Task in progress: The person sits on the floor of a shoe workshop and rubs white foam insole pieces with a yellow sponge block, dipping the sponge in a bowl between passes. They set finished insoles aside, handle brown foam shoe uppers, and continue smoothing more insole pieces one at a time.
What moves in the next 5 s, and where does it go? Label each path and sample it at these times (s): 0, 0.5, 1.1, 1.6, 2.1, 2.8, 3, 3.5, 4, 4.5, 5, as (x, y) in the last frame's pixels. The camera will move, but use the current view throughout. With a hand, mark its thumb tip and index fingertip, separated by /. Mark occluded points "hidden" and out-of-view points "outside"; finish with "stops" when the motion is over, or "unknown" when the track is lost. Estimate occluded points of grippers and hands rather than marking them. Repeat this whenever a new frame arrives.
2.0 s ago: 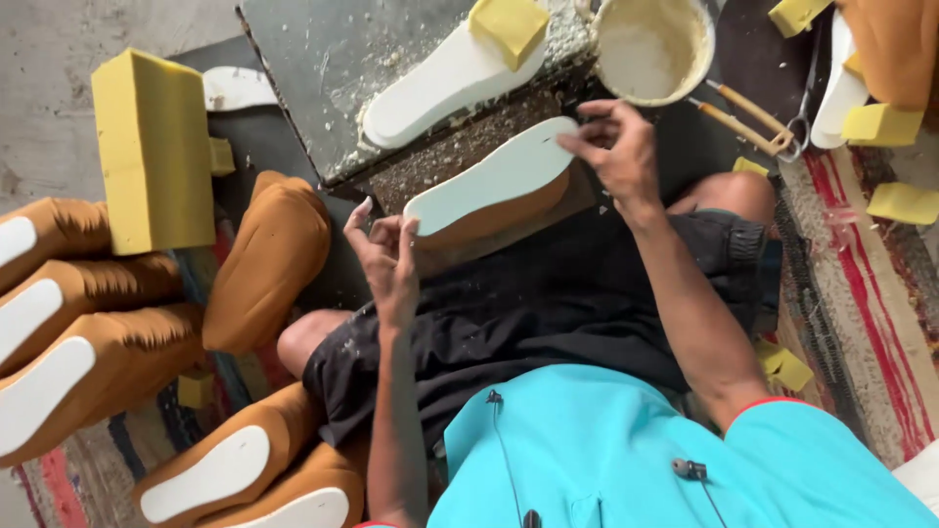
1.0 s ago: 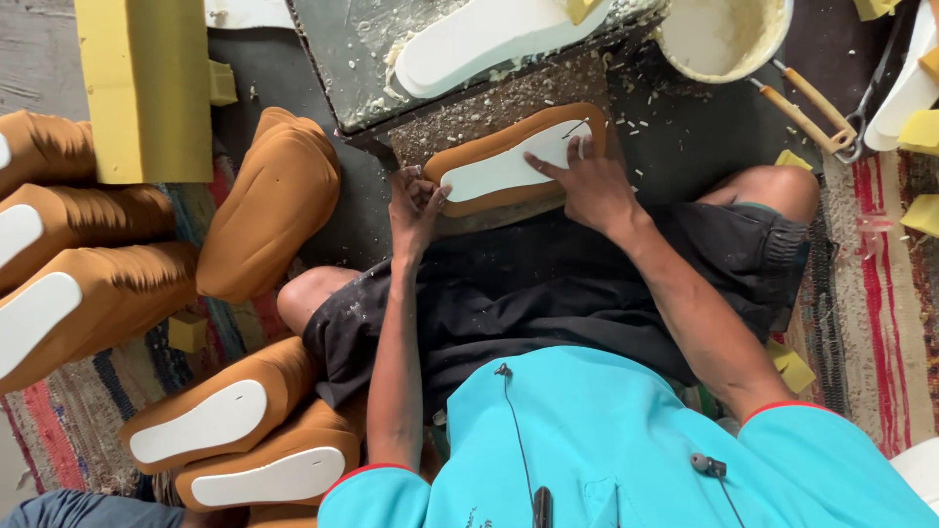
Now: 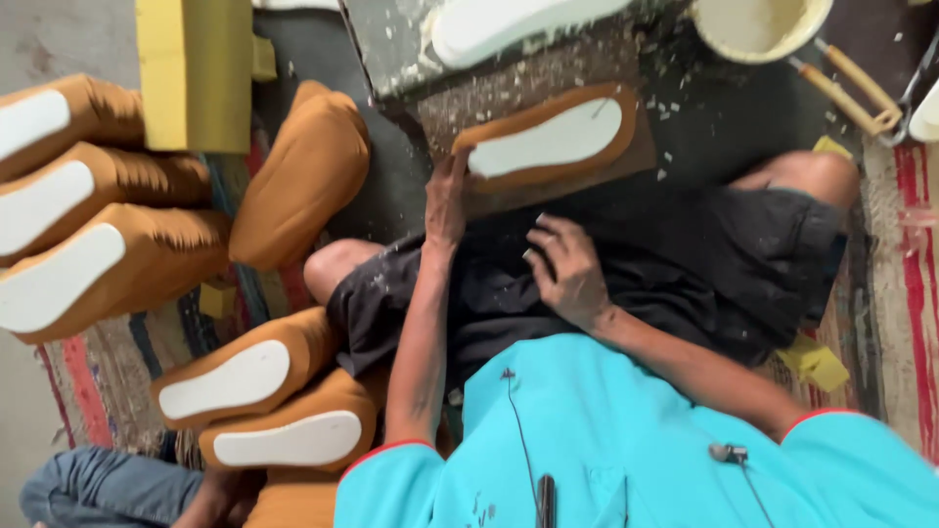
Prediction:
brown foam shoe upper: (302, 179) (288, 179) (419, 217) (592, 149) (551, 140) (573, 145) stops
left hand: (467, 182)/(471, 151) (398, 168)/(391, 152) (392, 218)/(392, 190) (473, 206)/(469, 180) (460, 179)/(447, 167) (423, 126)/(410, 112) (465, 60)/(465, 29) (466, 71)/(449, 40) (457, 85)/(448, 54) (462, 84)/(467, 59) (464, 90)/(458, 78)
right hand: (534, 257)/(535, 235) (602, 167)/(596, 155) (578, 223)/(612, 169) (654, 118)/(670, 116) (614, 117)/(631, 96) (688, 110)/(695, 103) outside (835, 8)/outside outside (573, 18)/outside outside

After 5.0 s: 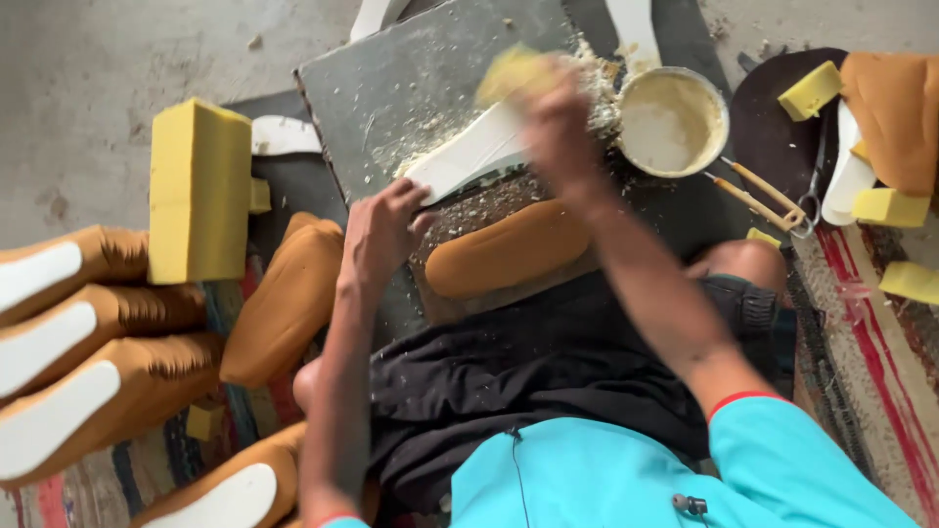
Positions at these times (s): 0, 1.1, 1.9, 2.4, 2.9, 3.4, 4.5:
small yellow sponge block: (515, 78) (552, 123) (583, 61) (536, 115) stops
white foam insole: (475, 145) (475, 145) (485, 154) (391, 196) (441, 290) (517, 234) (503, 249)
left hand: (435, 207)/(430, 198) (423, 204)/(424, 188) (385, 200)/(381, 182) (352, 230)/(362, 237) (366, 320)/(369, 315) (434, 267)/(420, 258) (452, 270)/(428, 262)
right hand: (532, 104)/(516, 82) (576, 150)/(555, 127) (569, 89)/(590, 54) (537, 153)/(552, 122) (516, 234)/(509, 210) (579, 198)/(596, 179) (562, 282)/(515, 243)

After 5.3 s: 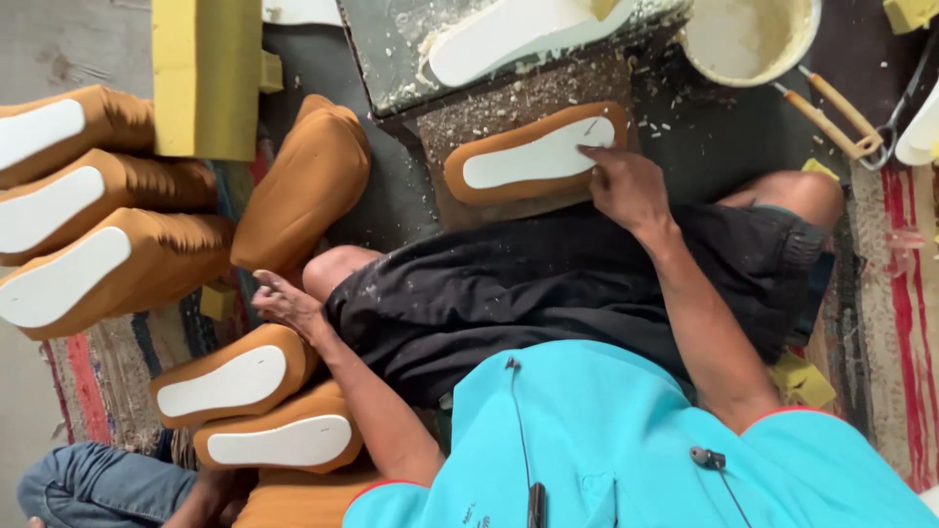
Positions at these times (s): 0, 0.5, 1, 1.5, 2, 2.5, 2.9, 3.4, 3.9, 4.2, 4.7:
small yellow sponge block: (603, 6) (603, 6) (603, 6) (603, 6) (603, 6) (603, 6) (603, 6) outside outside outside outside
brown foam shoe upper: (302, 188) (302, 188) (307, 193) (529, 248) (549, 136) (531, 148) (532, 147) (554, 136) stops
left hand: (264, 268)/(256, 287) (281, 251)/(254, 275) (304, 176)/(301, 170) (466, 268)/(475, 225) (455, 176)/(449, 156) (456, 180)/(446, 175) (451, 179)/(437, 171) (466, 95)/(453, 56) (464, 81)/(445, 47) (463, 97)/(454, 49) (465, 103)/(462, 70)
right hand: (599, 176)/(583, 153) (679, 183)/(684, 168) (649, 204)/(660, 190) (575, 247)/(579, 230) (616, 109)/(630, 95) (602, 109)/(622, 100) (682, 134)/(696, 127) outside (733, 20)/(750, 1) outside outside

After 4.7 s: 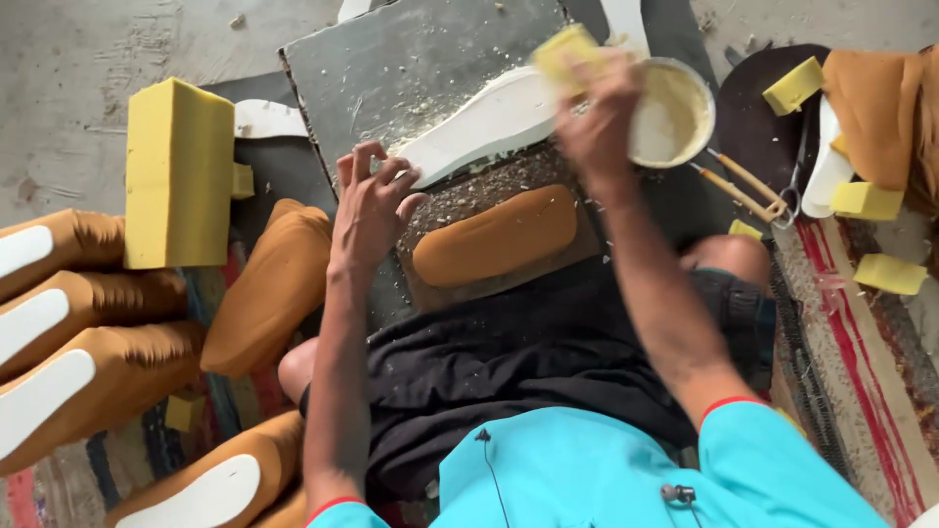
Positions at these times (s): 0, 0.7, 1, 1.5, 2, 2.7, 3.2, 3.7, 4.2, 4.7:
small yellow sponge block: (569, 60) (459, 158) (491, 172) (623, 85) (512, 94) (524, 110) stops
white foam insole: (477, 126) (477, 126) (477, 126) (477, 126) (428, 195) (504, 232) stops
brown foam shoe upper: (268, 290) (268, 290) (268, 290) (268, 290) (268, 290) (268, 290) (268, 290) (268, 290) (278, 264) (469, 330)
left hand: (423, 201)/(418, 175) (513, 71)/(547, 18) (440, 112)/(449, 68) (411, 179)/(411, 171) (321, 283)/(315, 268) (422, 259)/(389, 235) (430, 253)/(409, 238) (437, 254)/(419, 232) (272, 226)/(260, 219) (452, 325)/(456, 296)
right hand: (539, 111)/(528, 80) (447, 168)/(446, 147) (487, 213)/(474, 177) (613, 117)/(629, 84) (512, 156)/(531, 91) (571, 200)/(587, 177) (550, 214)/(565, 200) (549, 256)/(513, 229) (615, 249)/(612, 246) (497, 313)/(490, 276)

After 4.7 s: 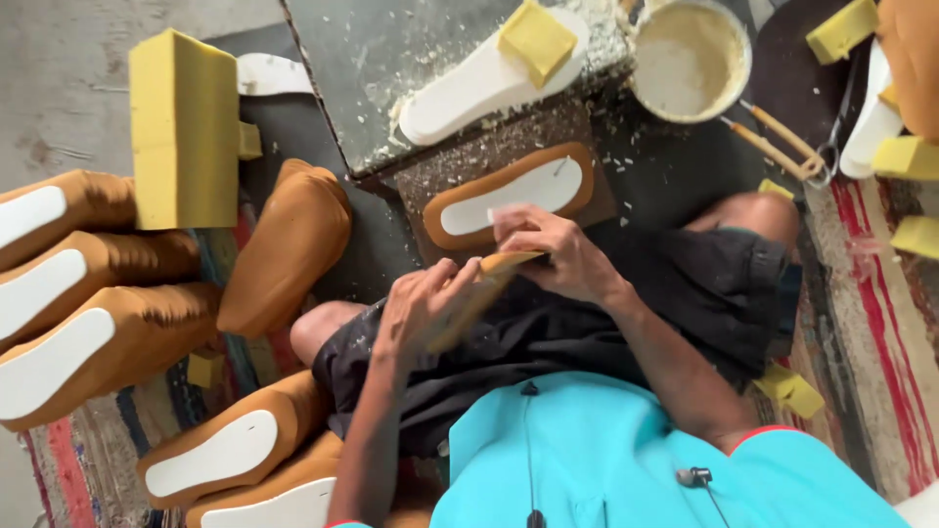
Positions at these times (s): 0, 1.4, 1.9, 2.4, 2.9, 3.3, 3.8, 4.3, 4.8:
small yellow sponge block: (537, 41) (537, 41) (632, 5) (710, 36) (560, 20) (498, 12) (490, 97) (493, 59) outside
white foam insole: (484, 81) (484, 81) (484, 81) (484, 81) (484, 81) (484, 81) (484, 81) (484, 81) (463, 74)
brown foam shoe upper: (478, 290) (510, 189) (519, 175) stops
left hand: (463, 286)/(468, 256) (428, 218)/(414, 211) (445, 139)/(415, 111) (429, 145)/(420, 122) (417, 142)/(439, 118) (450, 147)/(441, 130) (542, 15)/outside (430, 142)/(432, 111) (359, 131)/(354, 116)
right hand: (510, 275)/(503, 236) (584, 156)/(606, 149) (635, 28)/outside (706, 71)/(718, 42) (561, 67)/(551, 31) (523, 39)/(512, 14) (476, 136)/(472, 101) (520, 94)/(495, 70) (582, 33)/outside

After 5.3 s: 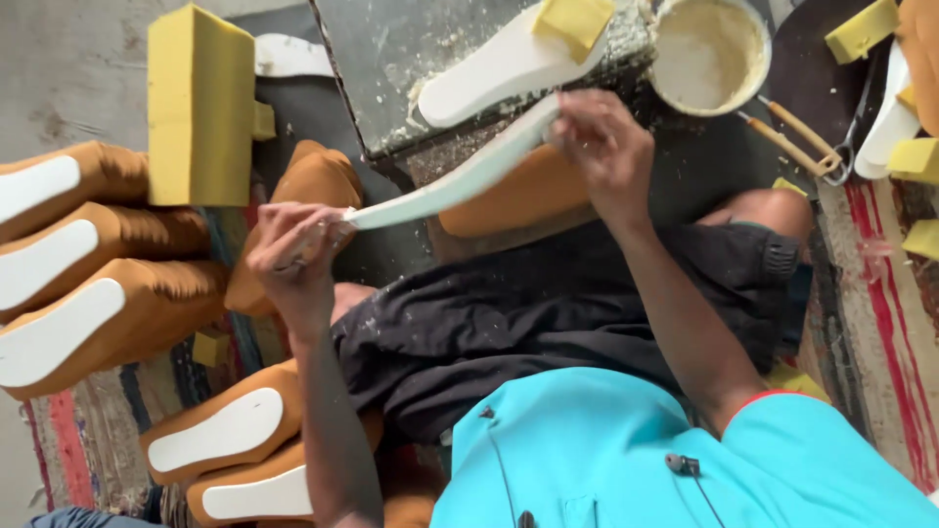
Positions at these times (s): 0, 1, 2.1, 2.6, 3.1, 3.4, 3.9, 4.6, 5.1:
white foam insole: (458, 180) (513, 205) (522, 199) (522, 199) (522, 199) (522, 199) hidden hidden hidden
brown foam shoe upper: (305, 205) (305, 205) (305, 205) (291, 244) (295, 244) (345, 216) (549, 189) (529, 162) (506, 179)
left hand: (349, 227)/(344, 213) (449, 222)/(425, 209) (339, 184)/(336, 178) (298, 217)/(281, 209) (304, 213)/(285, 205) (358, 228)/(354, 206) (453, 260)/(458, 238) (442, 222)/(432, 202) (435, 224)/(425, 218)
right hand: (559, 137)/(563, 112) (575, 184)/(591, 171) (691, 197)/(674, 193) (576, 244)/(584, 246) (531, 277)/(540, 275) (516, 263)/(534, 242) (614, 161)/(626, 164) (585, 160)/(598, 139) (571, 171)/(591, 158)

